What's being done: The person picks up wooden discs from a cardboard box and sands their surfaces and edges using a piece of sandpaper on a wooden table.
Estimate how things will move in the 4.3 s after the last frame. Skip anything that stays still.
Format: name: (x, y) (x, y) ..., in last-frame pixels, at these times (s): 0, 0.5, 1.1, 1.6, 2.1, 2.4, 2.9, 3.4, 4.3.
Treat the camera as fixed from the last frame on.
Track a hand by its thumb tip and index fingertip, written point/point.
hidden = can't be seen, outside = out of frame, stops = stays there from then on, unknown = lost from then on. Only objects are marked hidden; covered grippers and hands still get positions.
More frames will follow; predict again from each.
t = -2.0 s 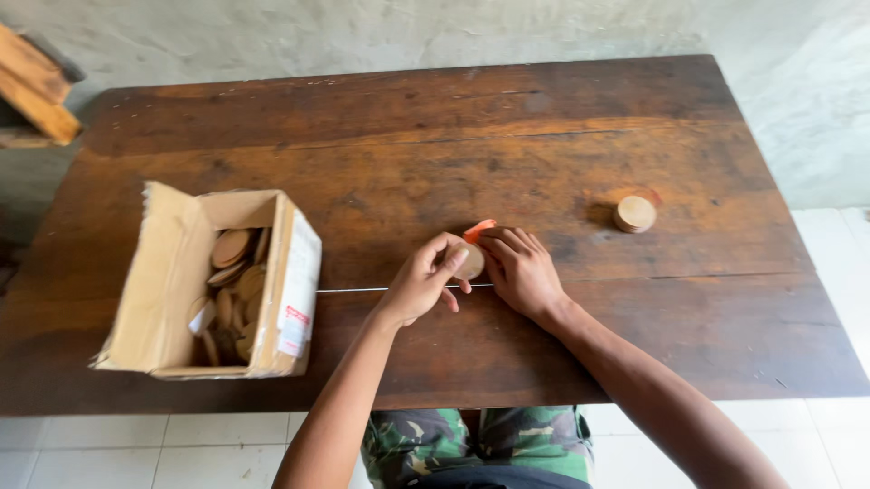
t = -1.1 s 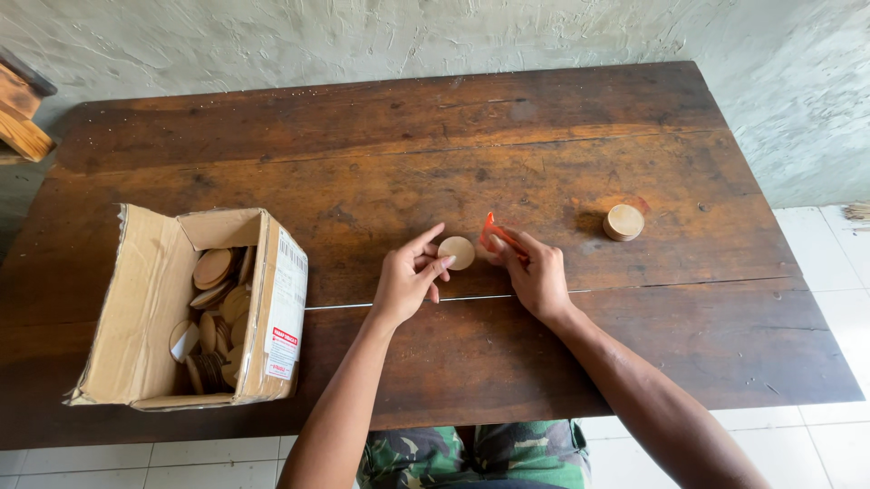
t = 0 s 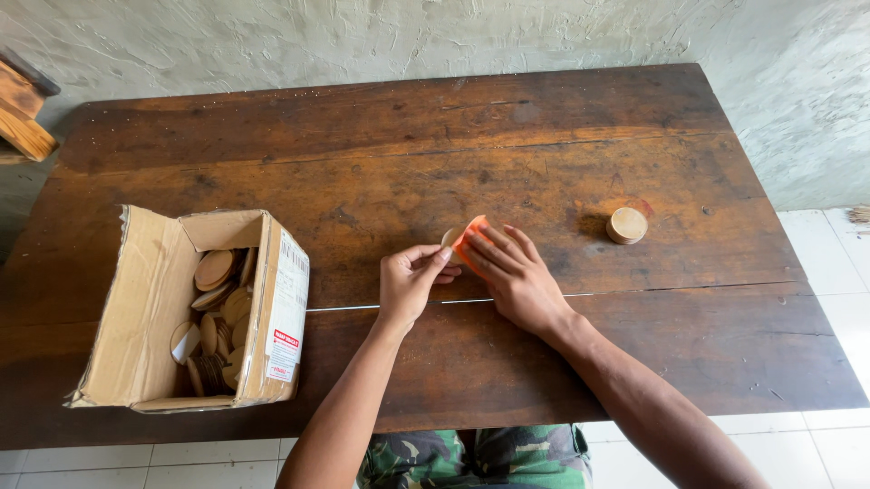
orange sandpaper piece: (472, 242) (468, 247) (453, 268) (470, 244) (453, 267) (466, 250) (448, 268) (468, 245) (462, 252)
right hand: (481, 267)/(464, 245) (483, 276)/(459, 256) (472, 291)/(449, 278) (483, 277)/(457, 256) (477, 288)/(453, 272) (484, 278)/(462, 255) (475, 293)/(446, 275) (484, 283)/(456, 258) (484, 279)/(458, 254)

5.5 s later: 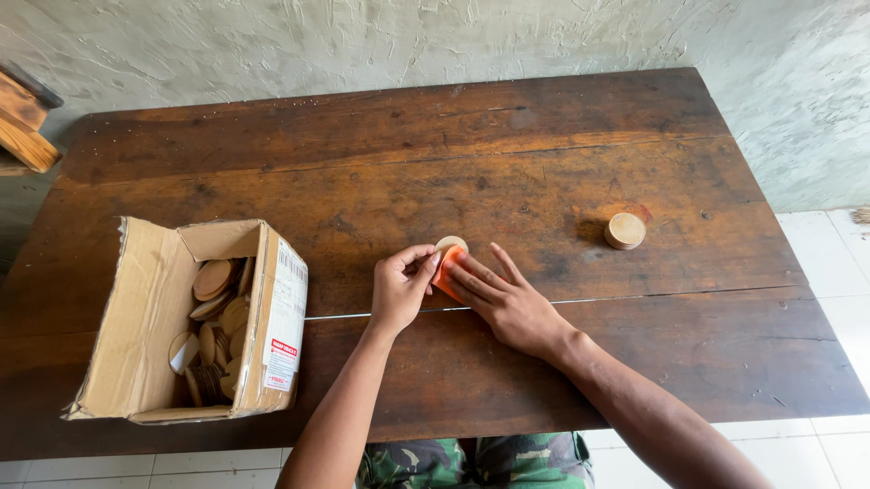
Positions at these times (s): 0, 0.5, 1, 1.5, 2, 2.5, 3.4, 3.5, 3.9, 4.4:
orange sandpaper piece: (449, 272) (460, 257) (467, 252) (450, 276) (457, 261) (455, 262) (447, 274) (462, 256) (467, 251) (457, 261)
right hand: (474, 297)/(445, 276) (480, 293)/(449, 271) (484, 282)/(460, 257) (473, 300)/(449, 284) (474, 297)/(451, 279) (476, 291)/(454, 270) (472, 307)/(447, 291) (477, 296)/(452, 274) stops

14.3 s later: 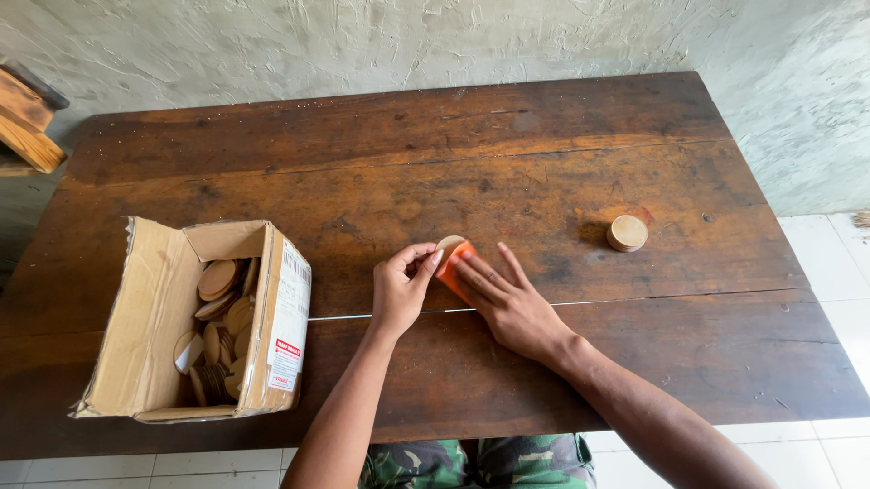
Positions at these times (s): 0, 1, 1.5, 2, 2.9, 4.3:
round wooden disc: (451, 251) (447, 249) (447, 249) (454, 250) (501, 259) (627, 231)
left hand: (439, 254)/(440, 250) (435, 251)/(435, 247) (434, 251)/(436, 247) (437, 250)/(436, 243) (439, 258)/(442, 252) (416, 242)/(419, 244)
right hand: (479, 295)/(453, 270) (468, 293)/(459, 264) (453, 319)/(444, 284) (474, 287)/(473, 263) (490, 281)/(498, 232) (607, 245)/(635, 214)

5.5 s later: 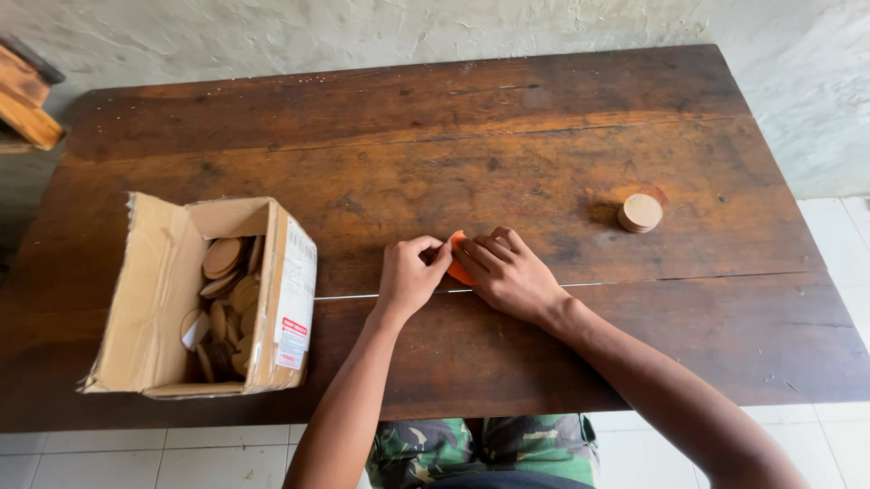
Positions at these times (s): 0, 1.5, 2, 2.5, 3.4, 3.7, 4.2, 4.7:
orange sandpaper piece: (458, 259) (456, 251) (456, 251) (458, 250) (484, 222) (501, 216) (482, 226) (478, 234)
round wooden disc: (222, 255) (222, 255) (206, 262) (412, 309) (454, 246) (455, 228) stops
left hand: (450, 246)/(451, 254) (197, 333)/(211, 342) (169, 319)/(183, 333) (391, 315)/(396, 318) (451, 249)/(459, 229) (458, 238)/(456, 231) (452, 236)/(455, 223) (445, 230)/(451, 220)
right hand: (464, 273)/(457, 252) (462, 264)/(440, 258) (460, 264)/(441, 257) (468, 264)/(448, 253) (496, 248)/(478, 224) (510, 233)/(494, 209) (496, 246)/(478, 222) (488, 254)/(470, 229)

